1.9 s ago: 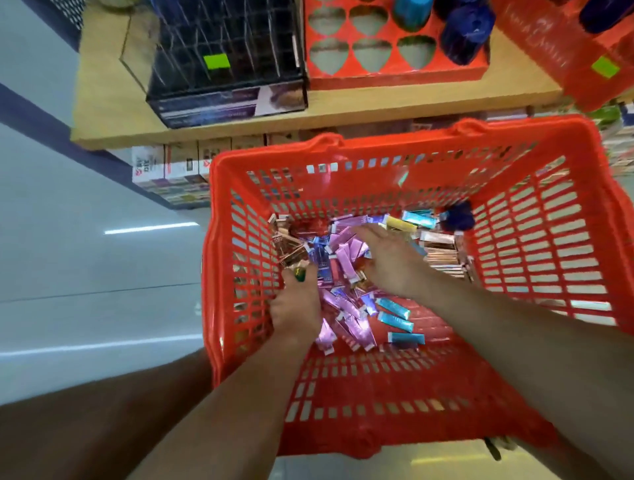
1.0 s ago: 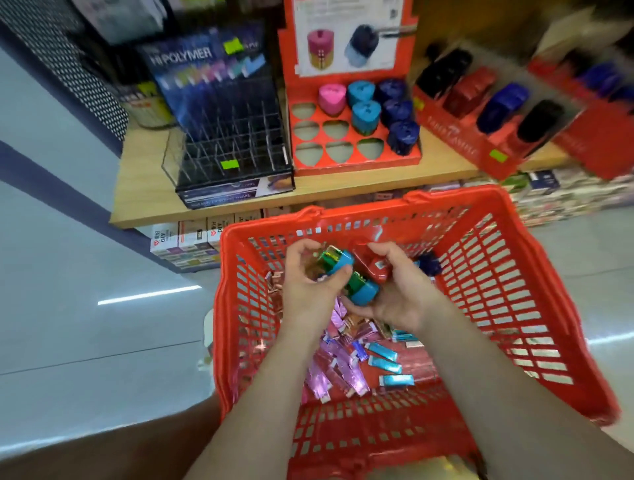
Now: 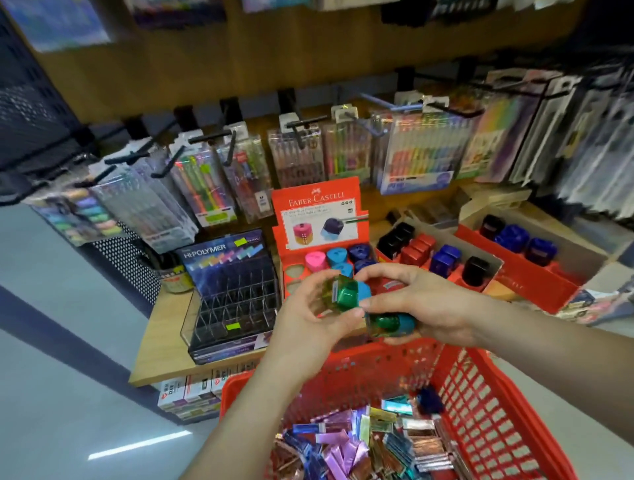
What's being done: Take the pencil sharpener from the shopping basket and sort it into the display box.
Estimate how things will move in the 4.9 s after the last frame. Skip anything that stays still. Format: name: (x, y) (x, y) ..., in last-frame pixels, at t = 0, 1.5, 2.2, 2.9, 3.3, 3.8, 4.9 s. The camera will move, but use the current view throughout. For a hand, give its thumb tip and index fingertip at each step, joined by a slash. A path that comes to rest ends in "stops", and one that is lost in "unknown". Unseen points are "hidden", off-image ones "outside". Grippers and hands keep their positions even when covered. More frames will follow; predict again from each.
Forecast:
green sharpener with teal cap: (349, 293) (297, 264) stops
green sharpener with teal cap: (391, 323) (341, 303) (321, 278) (295, 279) (297, 282) hidden (307, 276)
red sharpener: hidden hidden (351, 292) (347, 285) (339, 287) (338, 274) (467, 227)
left hand: (359, 314)/(343, 272) (291, 265)/(292, 256) (319, 289)/(326, 264) (300, 290)/(303, 260) (301, 288)/(306, 260) (342, 270)/(346, 269) (468, 225)/(471, 213)
right hand: (357, 303)/(350, 281) (339, 289)/(336, 265) (346, 276)/(337, 265) (337, 281)/(343, 262) (337, 282)/(337, 270) (328, 291)/(340, 288) (552, 285)/(570, 259)

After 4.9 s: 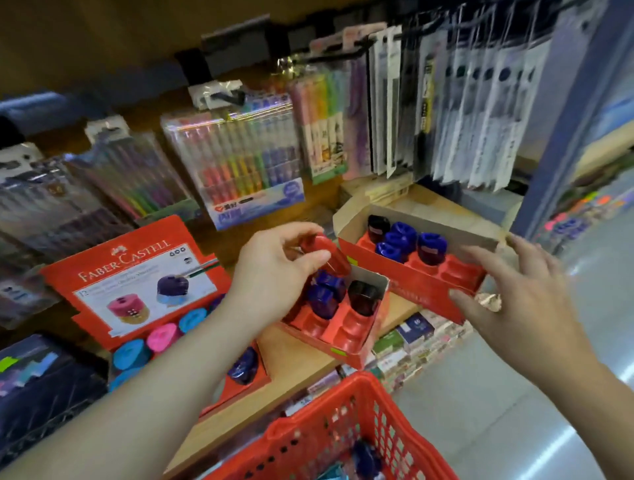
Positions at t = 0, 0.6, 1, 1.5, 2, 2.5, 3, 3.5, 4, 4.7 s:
red sharpener: (327, 254) (279, 298) (326, 323) (335, 320) (376, 304) (409, 254) (428, 219) (435, 253) (431, 258) (431, 258)
left hand: (327, 251)/(328, 233) (278, 307)/(283, 283) (318, 331)/(326, 303) (329, 320)/(325, 295) (297, 286)/(281, 264) (373, 273)/(389, 226) (445, 238)/(439, 207) (435, 251)/(440, 231) (396, 238)/(416, 229) outside
right hand: (452, 296)/(463, 255) (392, 321)/(406, 280) (343, 351)/(372, 267) (343, 347)/(365, 280) (357, 316)/(375, 300) (400, 263)/(428, 244) (466, 252)/(475, 222) (453, 267)/(463, 241) (478, 262)/(481, 228) outside

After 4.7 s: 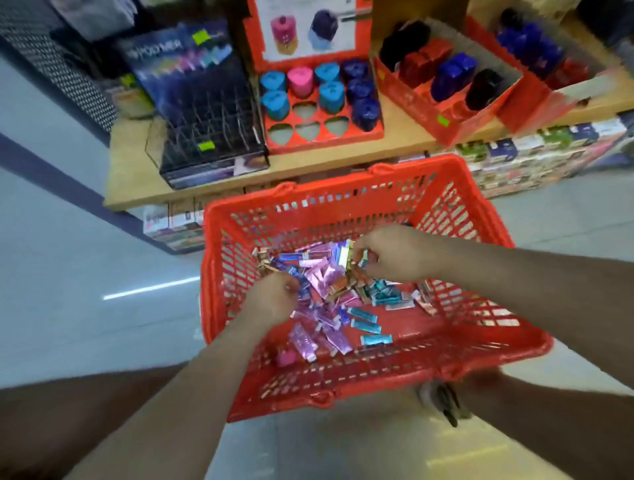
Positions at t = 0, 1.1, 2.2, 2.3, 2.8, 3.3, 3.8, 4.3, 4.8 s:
orange sharpener with pink cap: (286, 357) (286, 357) (333, 258) (346, 245) (382, 184) (304, 70) (303, 95) (308, 96) (311, 95)
navy blue sharpener: hidden (393, 232) (417, 224) (423, 227) (399, 229) (374, 142) (364, 142) (368, 145) (368, 126)
left hand: (290, 295)/(299, 293) (323, 298)/(313, 312) (335, 247)/(327, 251) (346, 237)/(336, 231) (382, 209)/(381, 173) (308, 88)/(302, 57) (309, 107)/(302, 83) (315, 100)/(303, 84) (372, 122)/(363, 115)
right hand: (366, 262)/(355, 258) (385, 240)/(406, 224) (426, 217)/(408, 224) (430, 216)/(407, 225) (397, 177)/(361, 195) (358, 150)/(366, 134) (361, 155)/(364, 146) (366, 160)/(374, 143) (357, 148)/(374, 128)

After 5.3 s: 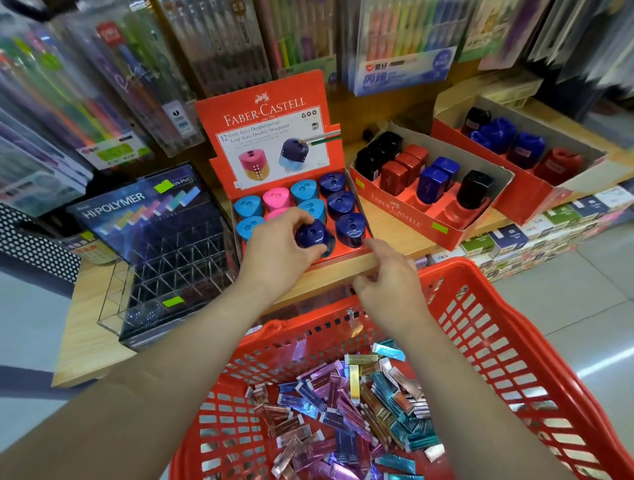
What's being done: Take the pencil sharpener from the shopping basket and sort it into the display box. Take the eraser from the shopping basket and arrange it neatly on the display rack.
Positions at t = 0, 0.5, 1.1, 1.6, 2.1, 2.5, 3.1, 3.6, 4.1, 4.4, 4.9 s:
navy blue sharpener: (313, 237) (321, 239) (338, 230) stops
red box of black, red and blue sharpeners: (430, 185) (430, 185) (423, 188) (413, 186) (415, 186) (417, 184) (426, 191) stops
red box of blue sharpeners with open flaps: (519, 153) (519, 153) (519, 153) (519, 153) (510, 151) (499, 147) (504, 167) stops
bunch of metallic-wrapped erasers: hidden hidden hidden hidden hidden hidden hidden (342, 412) (343, 432) (354, 441) (362, 439)
left hand: (326, 248)/(316, 224) (327, 257)/(315, 215) (297, 275)/(314, 257) (310, 268)/(331, 249) (431, 230)/(428, 216) (422, 232)/(413, 212) (315, 445)/(332, 438) (331, 435)/(306, 378) (320, 456)/(305, 389) outside/(325, 424) (355, 432)/(354, 424)
right hand: (360, 276)/(363, 237) (369, 281)/(364, 238) (457, 250)/(437, 240) (438, 210)/(442, 178) (541, 209)/(502, 163) (501, 211)/(491, 164) (425, 460)/(413, 435) (356, 405)/(381, 358) (339, 427)/(350, 430) (353, 435)/(348, 411) (352, 410)/(354, 411)

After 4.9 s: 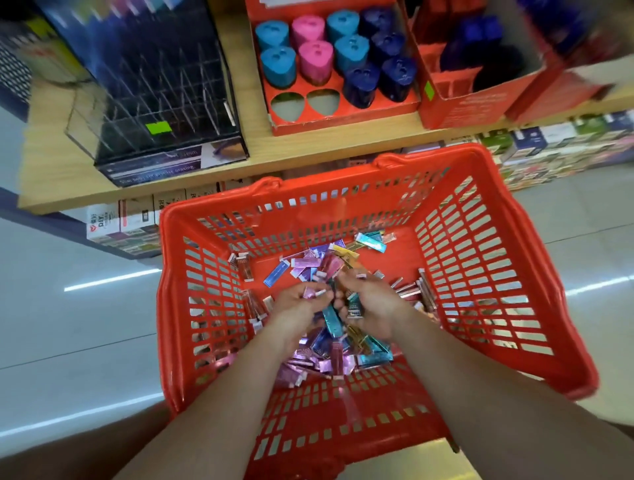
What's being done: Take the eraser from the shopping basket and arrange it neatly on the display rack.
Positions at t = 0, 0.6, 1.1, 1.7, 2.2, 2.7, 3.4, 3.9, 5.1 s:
Hi-Polymer eraser display rack: (154, 87) (154, 87) (154, 87) (154, 87) (155, 86) (140, 71) stops
bunch of metallic-wrapped erasers: (339, 302) (324, 280) (181, 167) (195, 103) (242, 112) (216, 115) (184, 127) (192, 87) (226, 96)
teal eraser: hidden hidden hidden (85, 144) (99, 128) (45, 61) (46, 73) stops
pink eraser: hidden hidden hidden hidden hidden (202, 81) (171, 85) (165, 71) (104, 63)
teal eraser: hidden hidden hidden hidden hidden hidden hidden (190, 89) (194, 72)
left hand: (334, 296)/(333, 291) (318, 231)/(327, 222) (139, 33)/(157, 70) (119, 109)/(122, 114) (127, 98)/(138, 96) (52, 55)/(60, 46) (99, 27)/(123, 43) (167, 99)/(170, 44) (91, 40)/(95, 31)
right hand: (334, 279)/(335, 280) (316, 221)/(288, 223) (106, 55)/(110, 71) (160, 124)/(163, 80) (205, 128)/(216, 114) (177, 99)/(185, 78) (140, 97)/(148, 101) (144, 55)/(157, 38) (186, 57)/(190, 50)

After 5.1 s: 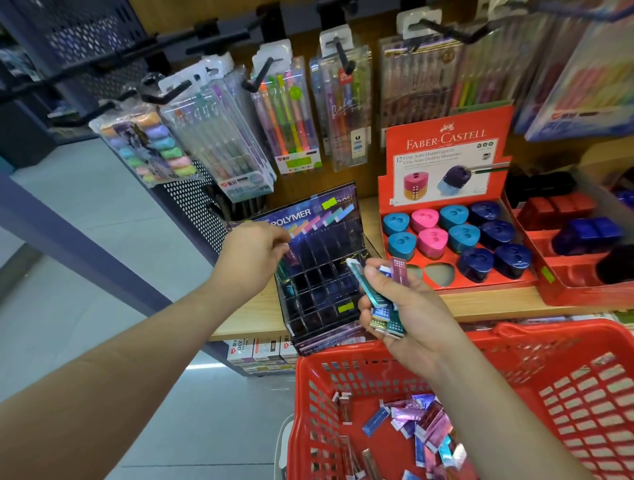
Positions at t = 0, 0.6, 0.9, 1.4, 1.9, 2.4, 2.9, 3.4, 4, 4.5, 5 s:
bunch of metallic-wrapped erasers: (383, 297) (379, 293) (382, 296) (374, 300) (379, 298) (393, 298) (401, 296) (402, 300) (406, 301) (411, 295) (407, 292)
teal eraser: (366, 283) (356, 294) (278, 238) (279, 267) stops
blue eraser: hidden hidden (372, 290) (356, 285) (347, 287) (307, 239) (313, 244) (317, 240) (321, 254) (322, 257) (323, 261)
blue eraser: hidden hidden hidden (369, 283) (373, 287) (381, 284) (385, 277) (378, 277) (371, 291) (369, 267) (311, 237)
left hand: (286, 241)/(288, 234) (351, 265)/(353, 269) (269, 227)/(267, 225) (279, 254)/(273, 250) (298, 245)/(294, 251) (292, 228)/(294, 224) (310, 227)/(308, 225) (314, 217)/(314, 214) (316, 234)/(318, 233) (353, 264)/(353, 257) (300, 220)/(302, 216)
right hand: (359, 271)/(358, 262) (347, 275)/(353, 262) (368, 279)/(355, 258) (352, 278)/(342, 275) (345, 289)/(349, 273) (373, 278)/(360, 267) (382, 280)/(381, 272) (377, 287)/(373, 271) (373, 289)/(378, 270) (375, 270)/(383, 261) (391, 266)/(378, 254)

